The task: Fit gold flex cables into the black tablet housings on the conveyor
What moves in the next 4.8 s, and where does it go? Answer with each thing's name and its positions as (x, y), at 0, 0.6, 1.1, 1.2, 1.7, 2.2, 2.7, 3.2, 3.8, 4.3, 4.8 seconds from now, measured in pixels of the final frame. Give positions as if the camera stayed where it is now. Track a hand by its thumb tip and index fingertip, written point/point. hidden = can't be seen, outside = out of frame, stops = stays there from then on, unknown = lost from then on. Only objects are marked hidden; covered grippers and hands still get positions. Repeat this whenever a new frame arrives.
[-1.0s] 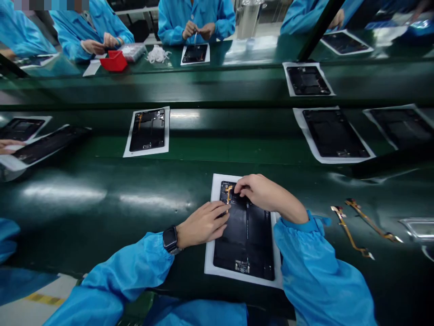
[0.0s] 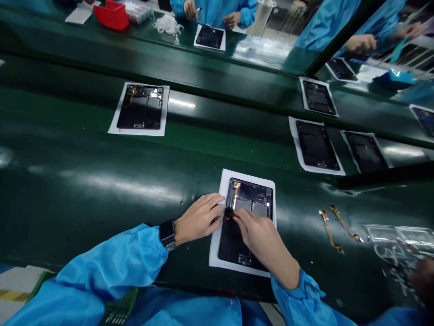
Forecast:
black tablet housing on white sheet: (245, 225) (245, 225) (245, 225) (245, 225) (245, 225) (245, 225) (224, 204) (195, 120) (177, 118) stops
black tablet housing on white sheet: (317, 146) (317, 146) (317, 146) (317, 146) (317, 146) (317, 146) (317, 146) (317, 146) (278, 132) (271, 168) (258, 228)
gold flex cable: (235, 199) (233, 200) (233, 200) (232, 200) (233, 200) (234, 203) (213, 184) (189, 144) (167, 109) stops
gold flex cable: hidden hidden hidden hidden hidden (332, 246) (319, 228) (314, 229) (336, 243) (373, 239) (362, 282)
left hand: (221, 217)/(228, 209) (221, 219)/(226, 210) (224, 222)/(227, 210) (225, 224)/(226, 210) (226, 224)/(228, 208) (231, 197)/(234, 191) (234, 162)/(231, 164) (239, 97)/(234, 101) (284, 155)/(281, 156) unknown
right hand: (238, 217)/(235, 219) (238, 219)/(234, 216) (228, 217)/(227, 218) (227, 216)/(226, 220) (231, 217)/(229, 216) (267, 201)/(259, 207) (309, 223)/(308, 222) (297, 225)/(297, 226) (315, 217)/(316, 219) (362, 237)/(350, 230) (319, 263)/(319, 258)

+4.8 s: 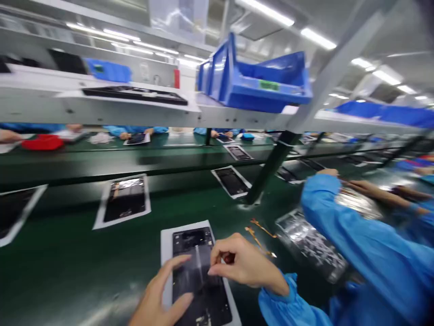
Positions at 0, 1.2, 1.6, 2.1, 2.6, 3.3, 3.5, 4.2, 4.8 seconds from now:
gold flex cable: (202, 269) (182, 250) (184, 251) (183, 259) (181, 262) (183, 256) (184, 255) (192, 254) (193, 253)
left hand: (185, 299)/(190, 262) (175, 267)/(179, 264) (176, 267)/(179, 266) (176, 271)/(180, 269) (178, 274)/(182, 269) (180, 283)/(182, 269) (177, 288)/(181, 274) (174, 288)/(175, 262) (175, 289)/(175, 261)
right hand: (209, 275)/(212, 271) (179, 241)/(181, 230) (178, 243)/(180, 232) (179, 241)/(180, 231) (178, 241)/(180, 229) (189, 235)/(181, 241) (186, 251)/(188, 254) (178, 275)/(174, 277) (177, 277)/(172, 281)

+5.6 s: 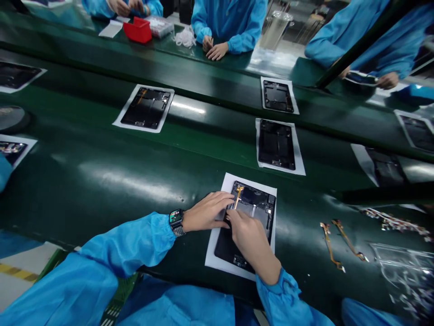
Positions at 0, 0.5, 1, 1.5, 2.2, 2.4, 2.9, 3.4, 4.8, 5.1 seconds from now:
black tablet housing on white sheet: (244, 226) (242, 228) (206, 178) (157, 109) stops
black tablet housing on white sheet: (277, 144) (277, 144) (277, 144) (271, 138) (252, 197) (240, 231) (238, 239) stops
gold flex cable: (236, 200) (214, 197) (198, 156) (181, 113) stops
gold flex cable: (330, 247) (330, 247) (324, 239) (313, 230) (333, 235) (318, 241) (236, 216) (226, 203) stops
left hand: (231, 231)/(238, 206) (247, 183)/(245, 183) unknown
right hand: (234, 219)/(227, 220) (315, 210)/(312, 212) (328, 220)/(326, 221) (331, 216)/(323, 214) (349, 234)/(343, 232) (337, 243)/(328, 234) (240, 204)/(240, 207) (225, 192)/(225, 191) (226, 192)/(230, 186) (225, 192)/(230, 188)

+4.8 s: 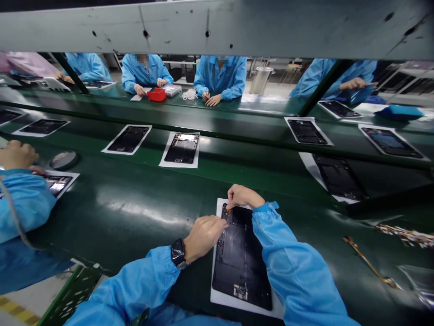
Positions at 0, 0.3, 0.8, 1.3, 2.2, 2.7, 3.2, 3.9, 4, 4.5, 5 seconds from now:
gold flex cable: (227, 217) (228, 220) (229, 223) (228, 225) stops
left hand: (226, 227)/(226, 227) (228, 232)/(228, 231) (228, 234)/(228, 233) (229, 237)/(230, 235) (228, 240)/(232, 240) (229, 245)/(231, 244) (228, 246)/(231, 244) (226, 247)/(231, 239) (225, 247)/(232, 239) (221, 252)/(231, 243) (223, 258)/(231, 246)
right hand: (228, 210)/(232, 204) (228, 210)/(232, 206) (228, 214)/(232, 208) (227, 217)/(231, 207) (230, 215)/(232, 208) (229, 215)/(232, 208) (228, 214)/(232, 208) (242, 204)/(234, 205) (242, 204)/(235, 207) (248, 228)/(246, 229) (249, 255)/(246, 250)

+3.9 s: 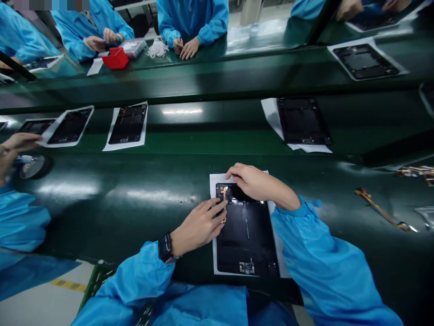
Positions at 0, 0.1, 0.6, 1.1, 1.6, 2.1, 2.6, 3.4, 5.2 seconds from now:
black tablet housing on white sheet: (245, 230) (245, 230) (245, 230) (245, 230) (245, 230) (245, 230) (245, 230) (245, 230) (239, 223)
gold flex cable: (224, 201) (225, 201) (232, 203) (235, 205) (236, 207) (241, 206) (243, 206) (243, 206) (220, 202)
left hand: (223, 224)/(228, 215) (222, 225)/(228, 215) (219, 230)/(228, 220) (221, 236)/(228, 223) (214, 224)/(224, 217) (217, 228)/(223, 207) (217, 230)/(220, 205) (217, 231)/(221, 204) (227, 182)/(225, 173)
right hand: (235, 177)/(227, 180) (235, 178)/(227, 182) (242, 205)/(241, 205) (247, 230)/(243, 225) (237, 231)/(232, 224) (228, 228)/(224, 225) (227, 231)/(222, 225) (232, 229)/(221, 224) unknown

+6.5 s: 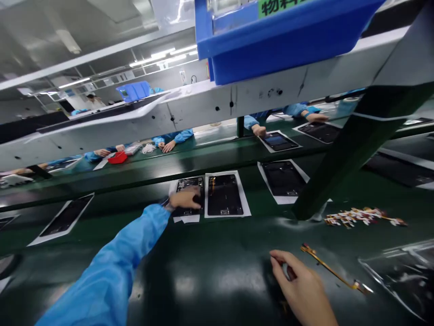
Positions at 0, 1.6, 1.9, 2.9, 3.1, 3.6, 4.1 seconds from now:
black tablet housing on white sheet: (189, 195) outside outside stops
gold flex cable: hidden hidden (183, 322) (187, 292) (188, 295) (187, 293) (190, 291)
left hand: (201, 205)/(202, 196) outside outside/(181, 294) (179, 324)/(187, 316) (181, 325)/(189, 319) (181, 323)/(188, 321) outside/(192, 321)

